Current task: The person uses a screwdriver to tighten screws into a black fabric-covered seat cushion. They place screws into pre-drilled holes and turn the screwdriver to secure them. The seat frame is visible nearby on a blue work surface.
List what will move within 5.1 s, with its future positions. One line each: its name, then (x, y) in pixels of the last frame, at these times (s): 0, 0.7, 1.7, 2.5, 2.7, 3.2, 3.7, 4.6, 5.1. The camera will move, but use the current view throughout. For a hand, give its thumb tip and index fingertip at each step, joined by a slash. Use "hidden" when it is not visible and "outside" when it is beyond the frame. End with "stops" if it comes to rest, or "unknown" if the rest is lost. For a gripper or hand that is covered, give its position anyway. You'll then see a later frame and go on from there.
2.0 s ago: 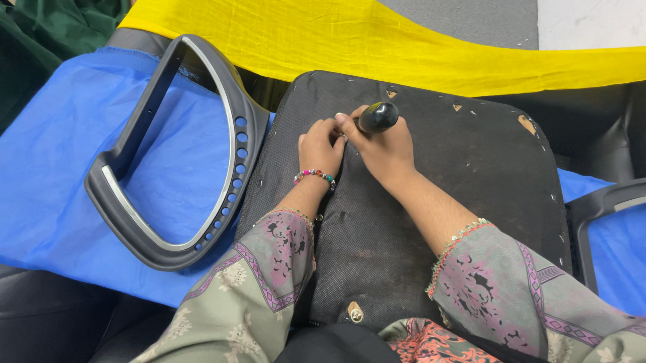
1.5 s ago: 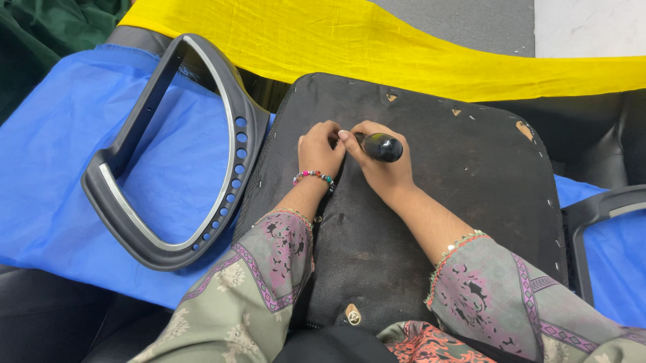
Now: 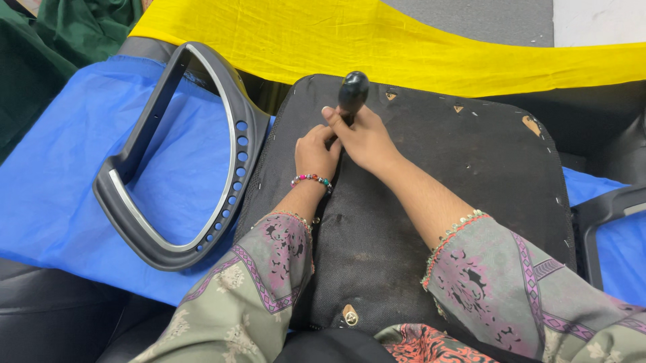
black-handled screwdriver: (348, 107) (355, 98) (339, 115) (376, 163) stops
right hand: (325, 112)/(337, 120) (336, 116)/(354, 100) (324, 122)/(335, 109) (368, 166)/(363, 160) stops

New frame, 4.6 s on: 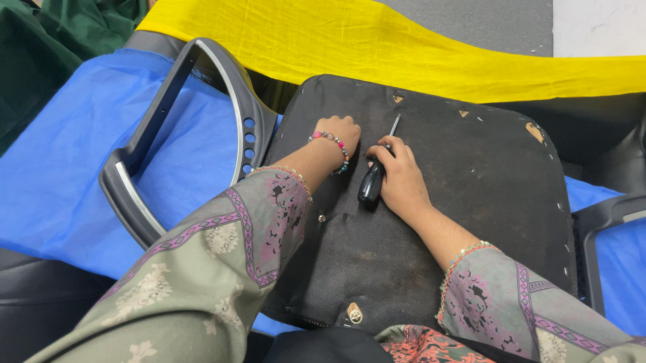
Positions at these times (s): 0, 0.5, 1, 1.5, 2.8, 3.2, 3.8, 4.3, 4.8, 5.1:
right hand: (369, 164)/(369, 155) (371, 165)/(370, 157) (371, 164)/(371, 156) (373, 164)/(371, 157) (372, 163)/(371, 157) (373, 164)/(372, 157) (373, 164)/(371, 157) (373, 164)/(373, 156) (374, 158)/(382, 137) (371, 156)/(385, 133)

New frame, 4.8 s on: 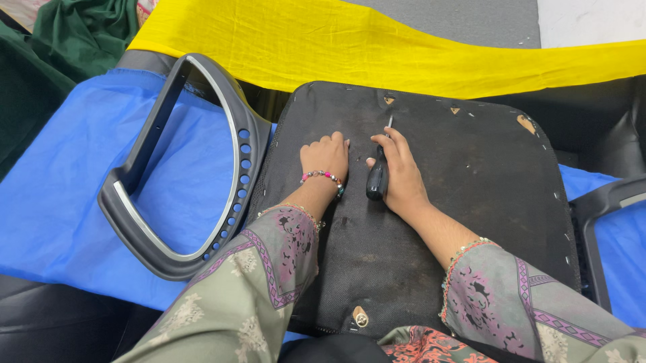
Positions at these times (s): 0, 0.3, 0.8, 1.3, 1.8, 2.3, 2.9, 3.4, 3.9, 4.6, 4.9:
black-handled screwdriver: (382, 159) (383, 158) (383, 158) (372, 126) (360, 106) (351, 105) (350, 110) (358, 96) (346, 103) (353, 97) (356, 92)
left hand: (348, 143)/(336, 147) (346, 143)/(334, 147) (347, 141)/(335, 132) (348, 141)/(338, 137) (349, 143)/(338, 143) (348, 143)/(340, 134) stops
right hand: (368, 159)/(375, 137) (366, 157)/(378, 134) (365, 161)/(376, 139) (349, 133)/(352, 131) (339, 120)/(350, 116) (334, 118)/(350, 122) (332, 127)/(327, 111) (340, 119)/(344, 107) (327, 118)/(340, 109) (335, 118)/(342, 109) (336, 105)/(346, 103)

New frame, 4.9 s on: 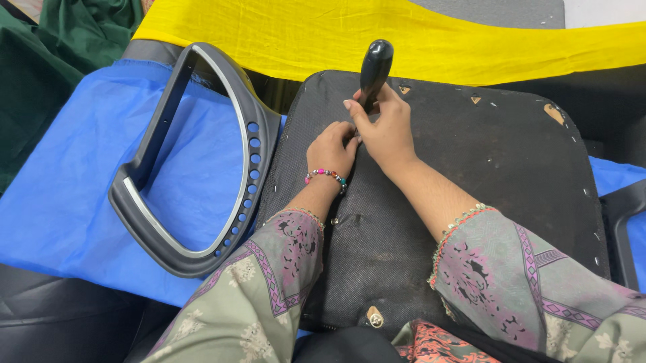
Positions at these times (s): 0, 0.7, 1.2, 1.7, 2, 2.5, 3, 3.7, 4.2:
black-handled screwdriver: (368, 89) (363, 102) (483, 154) (495, 203) (488, 205) (500, 204) (523, 215) (507, 229) (503, 234)
left hand: (359, 138)/(354, 133) (357, 135)/(353, 128) (352, 131)/(346, 130) (437, 201)/(423, 167) (461, 230)/(467, 196) (463, 230)/(463, 196) (471, 221)/(458, 194) (497, 243)/(508, 226) (501, 251)/(510, 252)
right hand: (348, 102)/(358, 100) (344, 113)/(357, 107) (454, 143)/(471, 119) (481, 206)/(484, 191) (480, 209)/(477, 191) (488, 208)/(490, 192) (506, 221)/(514, 199) (572, 258)/(565, 242) (589, 304)/(601, 282)

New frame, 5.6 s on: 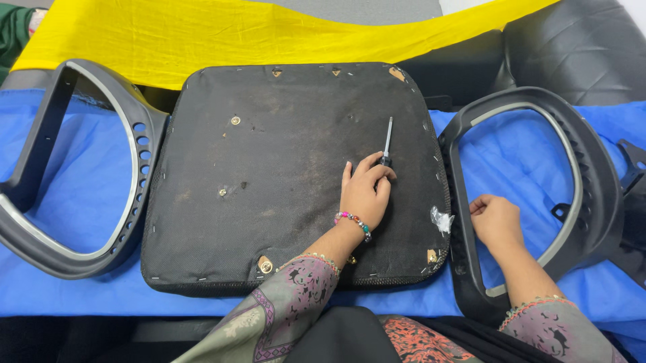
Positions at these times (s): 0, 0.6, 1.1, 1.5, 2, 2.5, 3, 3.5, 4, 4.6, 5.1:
black-handled screwdriver: (386, 163) (373, 165) (361, 156) (354, 151) (370, 140) (380, 146) (346, 134) stops
brass screw: hidden (431, 157) (392, 163) (384, 163) (376, 159) (378, 150) (351, 125) (349, 103) (345, 96) (355, 114) (342, 99)
brass screw: hidden (424, 175) (395, 183) (396, 177) (397, 171) (398, 164) (387, 116) (361, 91) (358, 95) (360, 89) (345, 76)
left hand: (384, 178)/(393, 180) (379, 180)/(384, 178) (377, 181)/(370, 166) (358, 177)/(366, 167) (374, 163)/(373, 153) (378, 149)/(375, 152) (355, 126)/(349, 130) (348, 105)/(346, 101) (346, 98)/(346, 88) (352, 112)/(351, 101) (344, 103)/(340, 93)
right hand: (473, 213)/(472, 209) (428, 163)/(427, 164) (397, 170)/(393, 165) (388, 170)/(383, 167) (387, 165)/(380, 163) (398, 144)/(396, 147) (379, 115)/(380, 112) (357, 91)/(357, 87) (352, 97)/(354, 92) (354, 89)/(356, 88) (343, 74)/(342, 71)

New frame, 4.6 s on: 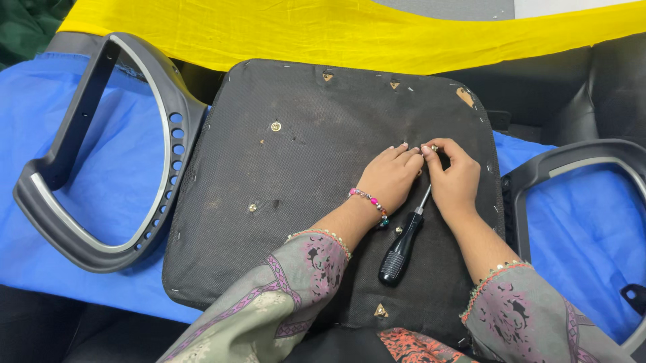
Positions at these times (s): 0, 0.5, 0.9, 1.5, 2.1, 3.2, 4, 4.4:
brass screw: (419, 171) (407, 151) (403, 148) (403, 149) (401, 150) (400, 146) (398, 146) (401, 141)
brass screw: (433, 148) (415, 123) (416, 133) (411, 136) (410, 136) (408, 137) (411, 137) (415, 137)
left hand: (415, 168)/(416, 154) (407, 156)/(405, 143) (407, 153)/(404, 147) (405, 154)/(405, 146) (403, 153)/(401, 146) (403, 150)/(400, 138) (400, 150)/(400, 141) (403, 145)/(399, 143)
right hand: (425, 147)/(427, 145) (413, 122)/(412, 116) (415, 130)/(425, 128) (414, 137)/(418, 134) (408, 136)/(418, 136) (409, 137)/(403, 131) (406, 145)/(406, 134) (408, 141)/(421, 142)

